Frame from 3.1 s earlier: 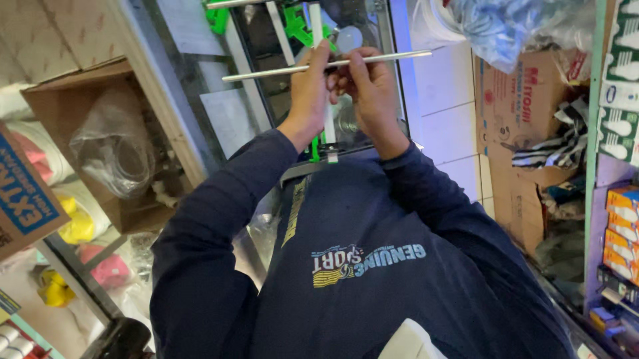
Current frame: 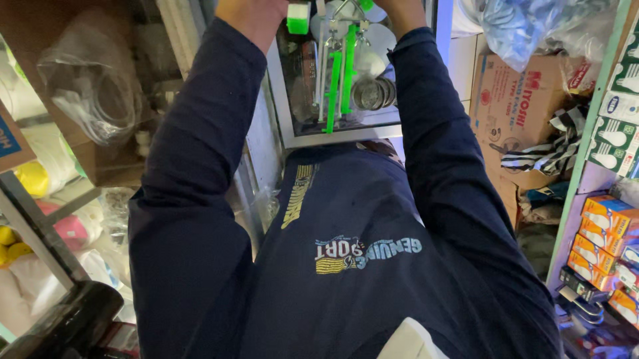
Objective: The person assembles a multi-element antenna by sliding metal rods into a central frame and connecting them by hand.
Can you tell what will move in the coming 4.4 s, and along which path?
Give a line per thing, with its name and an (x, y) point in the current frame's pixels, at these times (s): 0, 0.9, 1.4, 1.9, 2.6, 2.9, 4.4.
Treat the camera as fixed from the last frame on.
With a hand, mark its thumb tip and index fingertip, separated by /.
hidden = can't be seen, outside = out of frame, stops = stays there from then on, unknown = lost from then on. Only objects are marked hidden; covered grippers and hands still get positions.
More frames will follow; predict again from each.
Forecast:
antenna frame with cross rods: hidden hidden (337, 20) (363, 2) (377, 1) outside (393, 6)
thin silver metal rod: hidden hidden (367, 57) (414, 27) (402, 12) (401, 34) (393, 61)

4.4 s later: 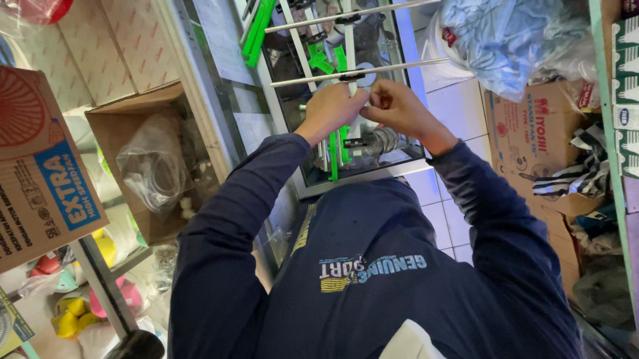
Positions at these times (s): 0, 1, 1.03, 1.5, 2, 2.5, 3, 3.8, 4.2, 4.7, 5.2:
antenna frame with cross rods: (350, 58) (351, 59) (351, 59) (350, 61) (351, 61) (349, 57) (346, 51) (344, 52) (334, 37) stops
thin silver metal rod: (359, 97) (357, 98) (356, 98) (354, 104) (353, 103) (353, 102) (349, 95) (343, 93) (332, 73) (333, 68) (336, 66)
left hand: (362, 90)/(348, 110) (364, 95)/(346, 108) (364, 96)/(346, 108) (360, 100)/(345, 115) (361, 100)/(343, 109) (358, 89)/(343, 104) (356, 82)/(341, 97) (354, 79)/(340, 95) (344, 51)/(334, 77) (343, 47)/(341, 67) (345, 44)/(344, 65)
right hand: (363, 111)/(377, 106) (365, 109)/(376, 106) (365, 109)/(375, 107) (367, 111)/(371, 105) (371, 111)/(367, 104) (366, 107)/(367, 101) (368, 91)/(368, 86) (375, 96)/(391, 89) (371, 105)/(377, 98) (365, 108)/(364, 102) (363, 113)/(363, 103)

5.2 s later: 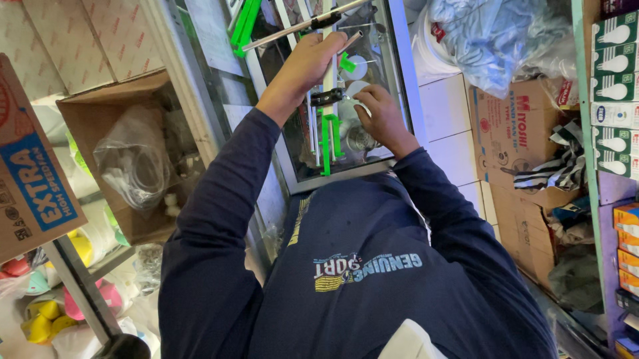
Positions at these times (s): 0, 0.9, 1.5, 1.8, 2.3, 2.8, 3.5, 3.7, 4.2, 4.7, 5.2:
antenna frame with cross rods: (327, 25) (329, 17) (330, 30) (332, 35) (334, 38) (329, 39) (318, 40) (315, 43) stops
thin silver metal rod: (332, 58) (346, 35) (418, 53) (367, 101) (358, 99) (355, 105) (347, 110) stops
left hand: (342, 35)/(340, 57) (342, 27)/(346, 49) (343, 36)/(350, 58) (344, 33)/(355, 56) (346, 31)/(353, 57) (340, 31)/(343, 54) (331, 29)/(334, 40) (322, 23)/(332, 33) (314, 19)/(328, 32) stops
right hand: (356, 107)/(356, 97) (353, 38)/(351, 42) (424, 60)/(413, 46) (372, 102)/(356, 88) (365, 105)/(346, 93) (364, 110)/(344, 99) (352, 122)/(338, 93) (351, 121)/(341, 95) (358, 116)/(347, 90) (359, 122)/(346, 97) (354, 117)/(343, 94)

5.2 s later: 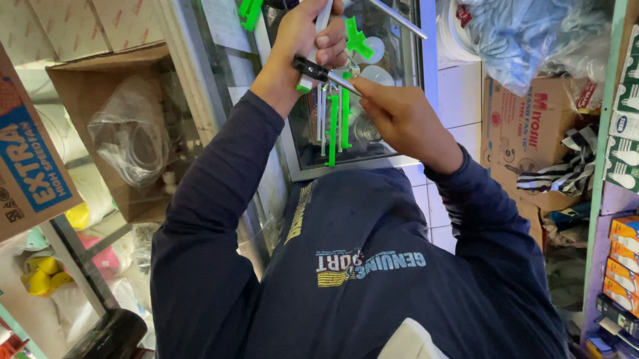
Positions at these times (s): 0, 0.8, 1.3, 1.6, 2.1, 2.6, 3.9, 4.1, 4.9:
antenna frame with cross rods: (323, 20) (324, 18) (333, 13) (336, 14) (341, 15) (343, 15) (333, 10) stops
thin silver metal rod: (356, 92) (352, 88) (353, 98) (363, 96) (362, 98) (363, 98) stops
left hand: outside/(338, 11) outside/(339, 13) outside/(345, 15) outside/(350, 16) outside/(351, 19) outside/(352, 19) outside/(339, 22) stops
right hand: (362, 104)/(352, 78) (358, 101)/(352, 83) (356, 104)/(353, 94) (366, 102)/(368, 99) (362, 106)/(364, 98) (365, 107)/(365, 99) (378, 105)/(371, 96) (376, 112)/(370, 99) (374, 117)/(371, 101)

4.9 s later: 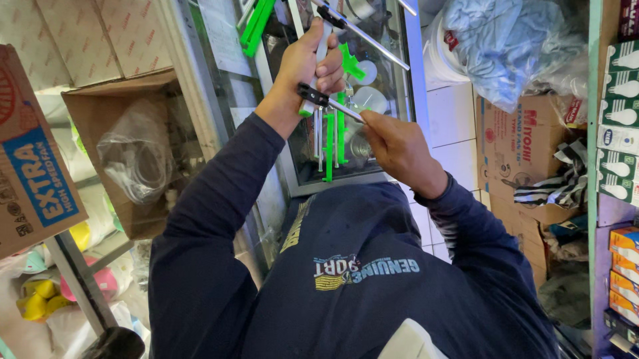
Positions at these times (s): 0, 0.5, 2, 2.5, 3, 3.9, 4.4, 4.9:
antenna frame with cross rods: (326, 35) (325, 37) (330, 38) (324, 38) (333, 40) outside outside outside
thin silver metal rod: (357, 117) (357, 116) (344, 113) (344, 113) (341, 117) (366, 106) (345, 92) (363, 115)
left hand: (315, 18)/(332, 45) (316, 18)/(332, 44) (320, 24)/(339, 50) (311, 19)/(332, 45) (318, 24)/(339, 50) (375, 48)/(366, 65) (383, 71)/(376, 73) (385, 99)/(391, 83)
right hand: (365, 131)/(362, 117) (364, 125)/(363, 116) (349, 120)/(343, 126) (351, 119)/(347, 120) (344, 122)/(338, 128) (349, 112)/(333, 101) (363, 100)/(342, 110) (382, 93)/(364, 94)

